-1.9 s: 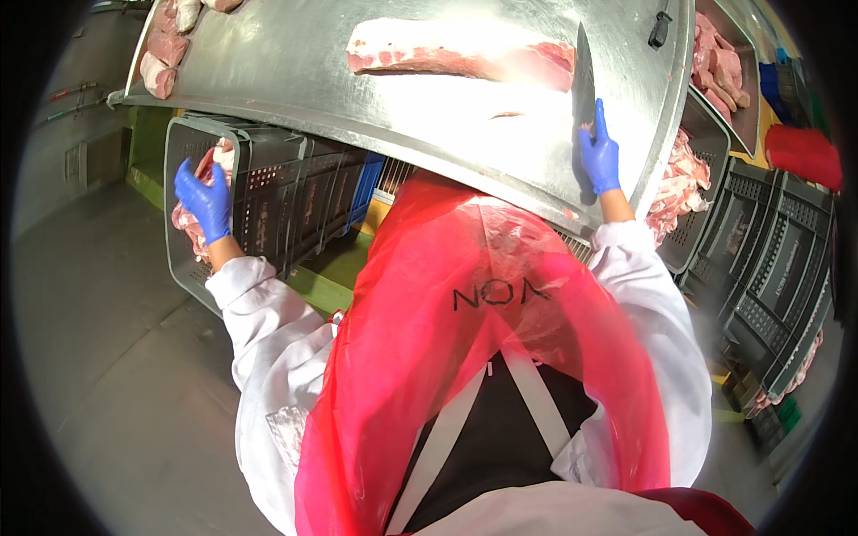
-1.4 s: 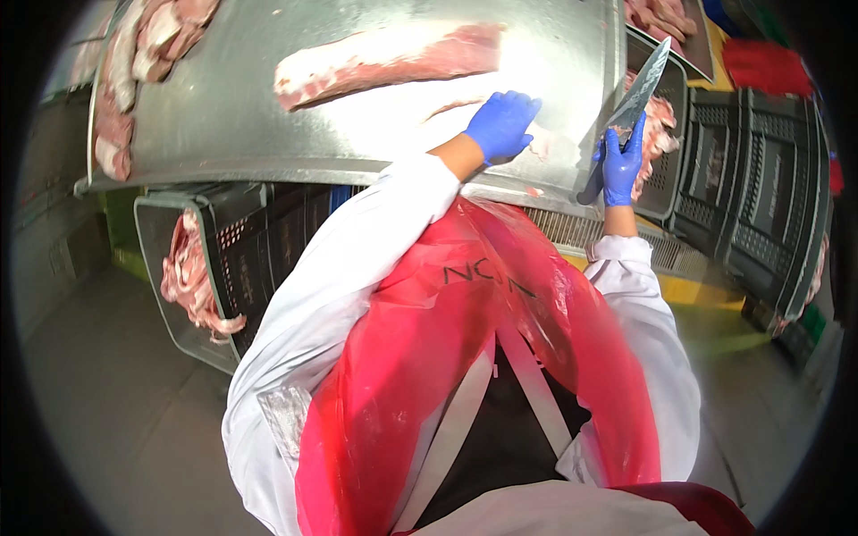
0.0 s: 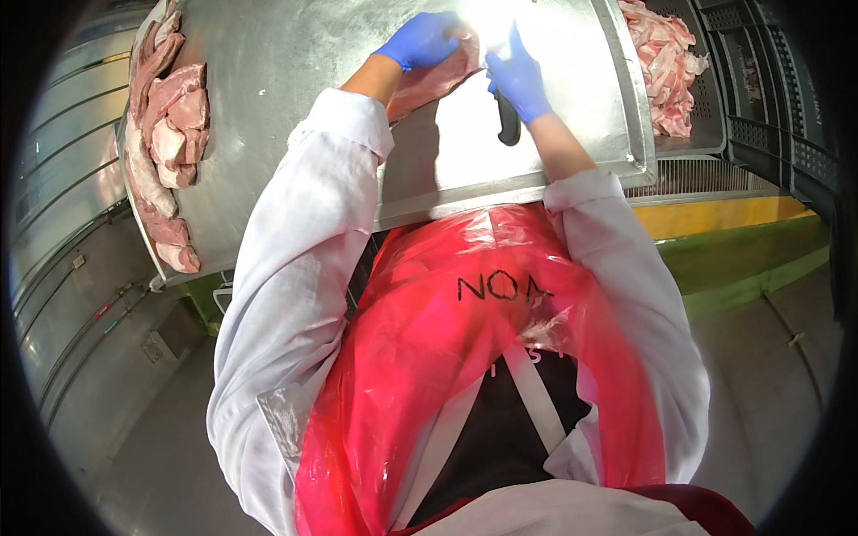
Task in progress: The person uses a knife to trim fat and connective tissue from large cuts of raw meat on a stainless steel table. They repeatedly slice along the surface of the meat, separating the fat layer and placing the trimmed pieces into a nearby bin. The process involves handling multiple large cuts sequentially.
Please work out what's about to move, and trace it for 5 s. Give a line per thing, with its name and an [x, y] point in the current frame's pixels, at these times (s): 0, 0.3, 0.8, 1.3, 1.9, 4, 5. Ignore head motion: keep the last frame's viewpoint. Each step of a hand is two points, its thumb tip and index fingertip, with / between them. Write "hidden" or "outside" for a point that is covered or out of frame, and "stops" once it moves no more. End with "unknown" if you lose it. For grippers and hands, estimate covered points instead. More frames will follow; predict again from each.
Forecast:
black-handled butcher knife: [501, 67] [488, 107] [464, 88] [453, 121] [424, 98] [338, 163] [301, 174]
long pork loin: [413, 86] [409, 92] [402, 88] [397, 83] [390, 82] [344, 131] [359, 107]
left hand: [455, 38]/[458, 27] [452, 34]/[450, 24] [447, 16]/[443, 16] [420, 3]/[421, 7] outside/[397, 6] [277, 3]/[273, 8] unknown
right hand: [490, 59]/[513, 23] [474, 103]/[486, 62] [446, 71]/[451, 34] [441, 113]/[437, 80] [420, 113]/[410, 74] [351, 184]/[344, 155] [356, 196]/[323, 165]

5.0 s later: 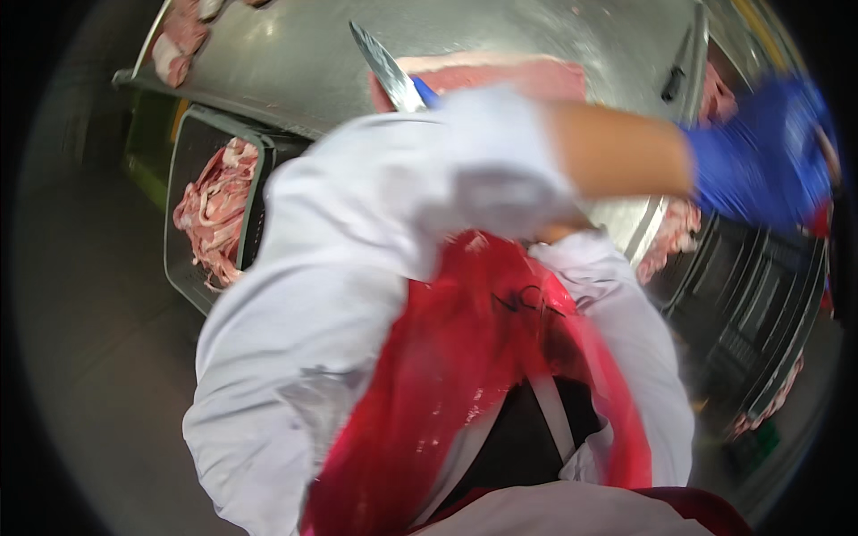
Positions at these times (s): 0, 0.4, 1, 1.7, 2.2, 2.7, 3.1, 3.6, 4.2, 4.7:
black-handled butcher knife: [397, 83] [590, 227] [520, 175] [567, 175] [709, 174] [630, 176] [579, 92] [544, 94] [522, 91] [495, 134]
long pork loin: [483, 75] [483, 75] [483, 75] [483, 75] [484, 80] [517, 85] [508, 83] [499, 79] [494, 74] [479, 76]
long strip of fat: hidden [539, 163] [534, 154] [213, 189] hidden hidden hidden hidden hidden hidden
pink and white fat strip: hidden hidden hidden hidden hidden hidden hidden [554, 60] [554, 42] [480, 27]
left hand: [777, 168]/[774, 150] [461, 163]/[456, 136] [439, 116]/[433, 106] [204, 193]/[180, 192] [478, 65]/[460, 36] [554, 66]/[548, 66] [553, 69]/[546, 67] [554, 51]/[548, 49] [564, 29]/[557, 32] outside
right hand: [426, 138]/[418, 93] [606, 266]/[603, 224] [544, 198]/[525, 163] [582, 186]/[578, 154] [703, 201]/[721, 178] [614, 193]/[642, 174] [571, 106]/[593, 88] [542, 98]/[556, 78] [520, 97]/[530, 71] [497, 143]/[505, 108]

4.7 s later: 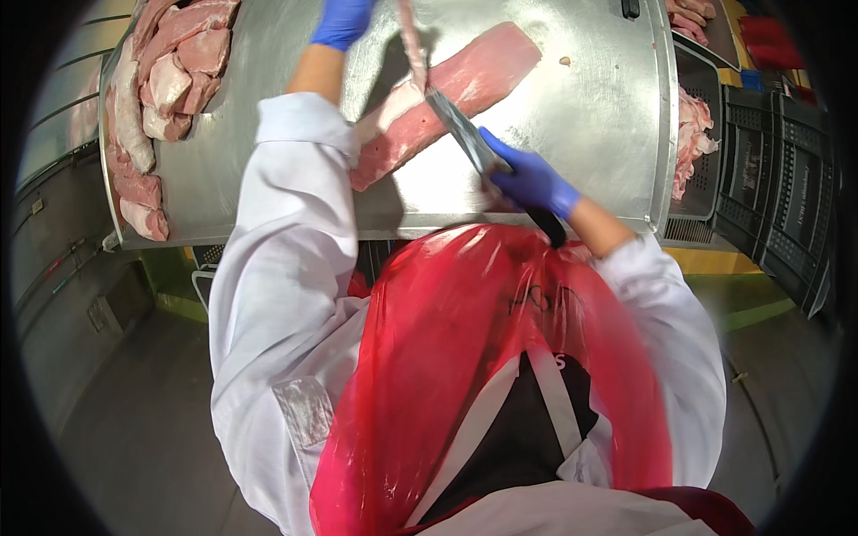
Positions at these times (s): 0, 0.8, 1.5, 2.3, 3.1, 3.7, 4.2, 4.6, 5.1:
black-handled butcher knife: [485, 157] [453, 145] [418, 165] [377, 166] [594, 203] [587, 152] [494, 75] [505, 78] [488, 139]
long pork loin: [440, 105] [431, 109] [420, 123] [374, 188] [471, 129] [471, 129] [415, 122] [408, 136] [412, 151]
pink and white fat strip: [412, 43] [402, 91] [381, 108] [296, 182] [566, 125] [243, 377] hidden hidden hidden
left hand: outside [417, 67]/[415, 59] [391, 56]/[393, 52] [235, 80]/[237, 82] [457, 123]/[446, 103] [252, 393]/[243, 392] [387, 144]/[366, 109] [407, 157]/[382, 129] [400, 156]/[399, 143]
right hand: [491, 167]/[482, 122] [447, 146]/[445, 104] [418, 168]/[412, 125] [391, 179]/[373, 142] [609, 227]/[598, 183] [592, 187]/[594, 148] [496, 100]/[504, 79] [509, 98]/[516, 85] [508, 162]/[510, 148]

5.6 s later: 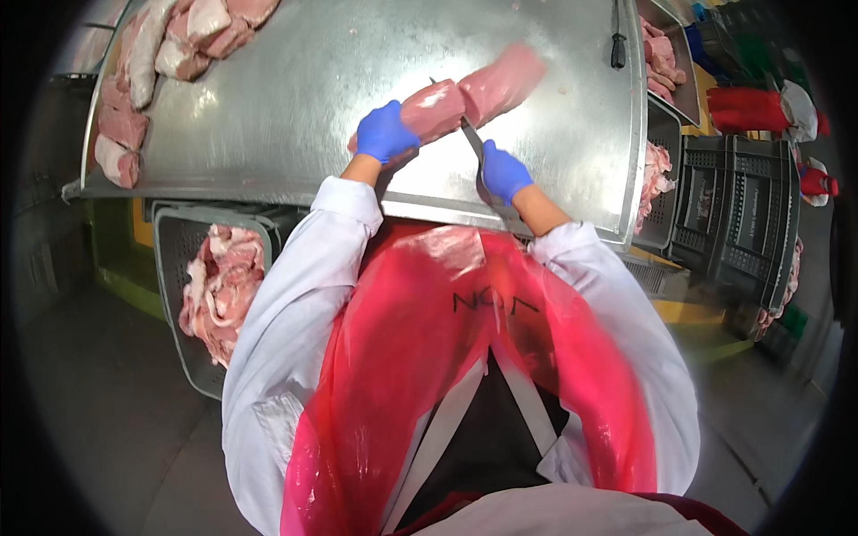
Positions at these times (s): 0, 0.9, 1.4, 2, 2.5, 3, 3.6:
black-handled butcher knife: [473, 138] [602, 190] [609, 200] [618, 210] [569, 200] [536, 105] [593, 81]
long pork loin: [421, 115] [531, 70] [638, 64] hidden hidden hidden hidden
black-handled honing steel: [618, 24] [618, 24] [618, 24] [584, 29] [534, 133] [526, 119] [539, 125]
left hand: [412, 137]/[399, 119] [491, 101]/[474, 55] [598, 44]/[589, 45] [575, 62]/[562, 52] [511, 169]/[495, 169] [513, 163]/[522, 183] [478, 198]/[471, 186]
right hand: [487, 161]/[489, 155] [596, 215]/[596, 212] [607, 226]/[609, 220] [609, 238]/[616, 224] [583, 215]/[574, 180] [547, 146]/[548, 100] [606, 119]/[593, 111]

